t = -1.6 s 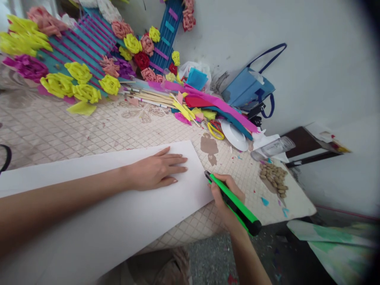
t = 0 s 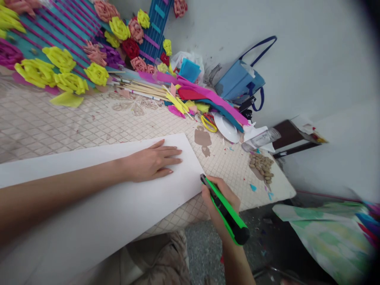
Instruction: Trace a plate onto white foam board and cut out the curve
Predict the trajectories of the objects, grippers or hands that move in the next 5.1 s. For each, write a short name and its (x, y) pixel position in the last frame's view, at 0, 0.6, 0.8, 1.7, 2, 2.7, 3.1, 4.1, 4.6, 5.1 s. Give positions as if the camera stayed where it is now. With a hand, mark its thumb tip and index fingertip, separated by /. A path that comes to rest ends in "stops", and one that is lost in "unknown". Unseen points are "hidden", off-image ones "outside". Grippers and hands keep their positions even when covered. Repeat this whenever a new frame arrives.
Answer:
green utility knife: (226, 210) (223, 218) (222, 220) (219, 228) (219, 236) (248, 229) (246, 219) (224, 201) (227, 168) (197, 143)
white foam board: (96, 203) hidden hidden (94, 205) (93, 206) (92, 208) (98, 202) (103, 200) (133, 150) (175, 177)
right hand: (206, 188)/(205, 180) (205, 192)/(204, 186) (204, 193)/(204, 188) (200, 198)/(202, 193) (199, 202)/(202, 198) (228, 202)/(225, 191) (230, 193)/(228, 183) (212, 184)/(219, 172) (219, 151)/(218, 142) (185, 136)/(188, 130)

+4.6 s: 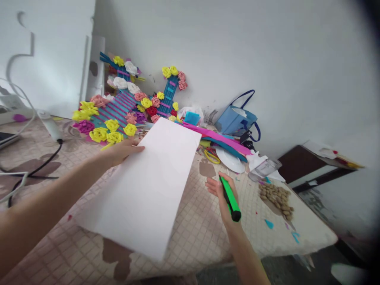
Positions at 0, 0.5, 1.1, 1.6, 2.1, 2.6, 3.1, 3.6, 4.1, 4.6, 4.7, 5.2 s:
green utility knife: (230, 198) (201, 175) (187, 179) (176, 174) (166, 176) (167, 177) (164, 181) (162, 181) (162, 182) (164, 185) (164, 186) (169, 189)
white foam board: (150, 182) (183, 208) (177, 209) (166, 207) (163, 207) (160, 208) stops
left hand: (150, 151)/(148, 150) (177, 239)/(181, 247) (175, 250)/(179, 221) (144, 233)/(156, 213) (139, 272)/(158, 223) (136, 258)/(153, 221) (135, 259)/(152, 221) (135, 258)/(152, 220) (134, 263)/(153, 218) stops
right hand: (219, 181)/(219, 173) (190, 169)/(193, 163) (174, 173)/(174, 168) (160, 173)/(156, 165) (148, 180)/(144, 174) (151, 184)/(144, 180) (148, 187)/(139, 184) (147, 187)/(138, 184) (147, 188)/(136, 185) (149, 190)/(139, 187) (150, 190)/(139, 187) (153, 192)/(144, 188)

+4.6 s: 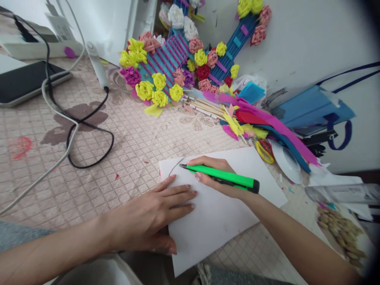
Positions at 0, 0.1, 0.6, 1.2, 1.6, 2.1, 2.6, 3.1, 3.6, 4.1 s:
green utility knife: (221, 177) (221, 178) (226, 184) (231, 192) (235, 198) (236, 201) (261, 196) (221, 179) (219, 176) (219, 176)
right hand: (199, 174)/(188, 167) (199, 175)/(188, 168) (202, 179)/(192, 170) (205, 184)/(197, 175) (208, 187)/(200, 178) (209, 188)/(202, 181) (231, 180)/(227, 168) (198, 174)/(190, 164) stops

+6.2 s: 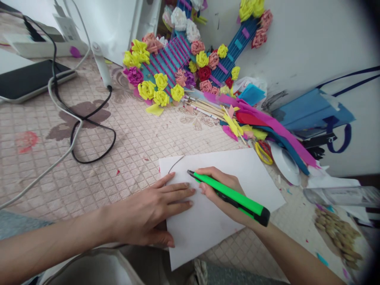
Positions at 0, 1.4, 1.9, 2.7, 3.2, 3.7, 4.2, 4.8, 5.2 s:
green utility knife: (229, 196) (252, 155) (254, 164) (256, 165) (236, 156) (233, 156) stops
white foam board: (210, 200) (215, 199) (222, 195) (210, 193) stops
left hand: (177, 248)/(198, 208) (197, 279)/(215, 224) (155, 202)/(183, 198) (186, 165)/(195, 159) (193, 170)/(199, 163) stops
right hand: (205, 185)/(196, 174) (237, 146)/(234, 138) (238, 154)/(236, 146) (234, 157)/(228, 147) (214, 149)/(211, 144) (212, 150)/(208, 144) (212, 150)/(208, 144) (211, 151)/(207, 146) (212, 152)/(207, 147)

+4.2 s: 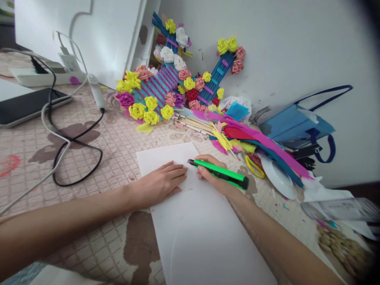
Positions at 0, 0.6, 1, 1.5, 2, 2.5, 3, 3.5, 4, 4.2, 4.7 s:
green utility knife: (220, 173) (219, 173) (219, 174) (222, 178) (218, 175) (216, 176) (217, 177) (218, 180) (220, 182) (219, 183) (221, 187)
right hand: (199, 167)/(196, 160) (199, 168)/(195, 162) (199, 168)/(195, 164) (201, 168)/(198, 162) (198, 167)/(195, 161) (196, 168)/(193, 163) (197, 170)/(194, 165) (199, 172)/(195, 167) (200, 174)/(196, 169) (200, 175)/(196, 169) (201, 178)/(197, 171)

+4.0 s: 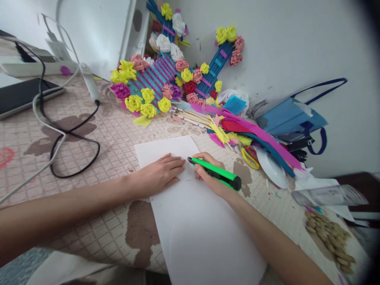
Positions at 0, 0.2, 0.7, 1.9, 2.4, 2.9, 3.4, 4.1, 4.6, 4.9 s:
green utility knife: (216, 173) (216, 173) (218, 177) (224, 188) (228, 195) (232, 204) (240, 218) (256, 223) (256, 214) (246, 199)
white foam board: (195, 203) (195, 203) (194, 204) (192, 207) (193, 208) (192, 208) (193, 209) (192, 209) (191, 211) (186, 199)
left hand: (179, 179)/(187, 172) (179, 179)/(187, 172) (179, 179)/(187, 172) (179, 179)/(186, 172) (179, 179)/(186, 173) (179, 179)/(186, 173) (180, 179)/(186, 173) (179, 179)/(186, 173) (173, 219)/(182, 193) (164, 198)/(175, 179)
right hand: (197, 166)/(194, 160) (197, 166)/(193, 161) (198, 169)/(195, 163) (202, 177)/(200, 171) (205, 183)/(202, 176) (208, 189)/(205, 182) (213, 200)/(209, 191) (230, 202)/(227, 192) (235, 195)/(231, 185) (227, 183)/(223, 176)

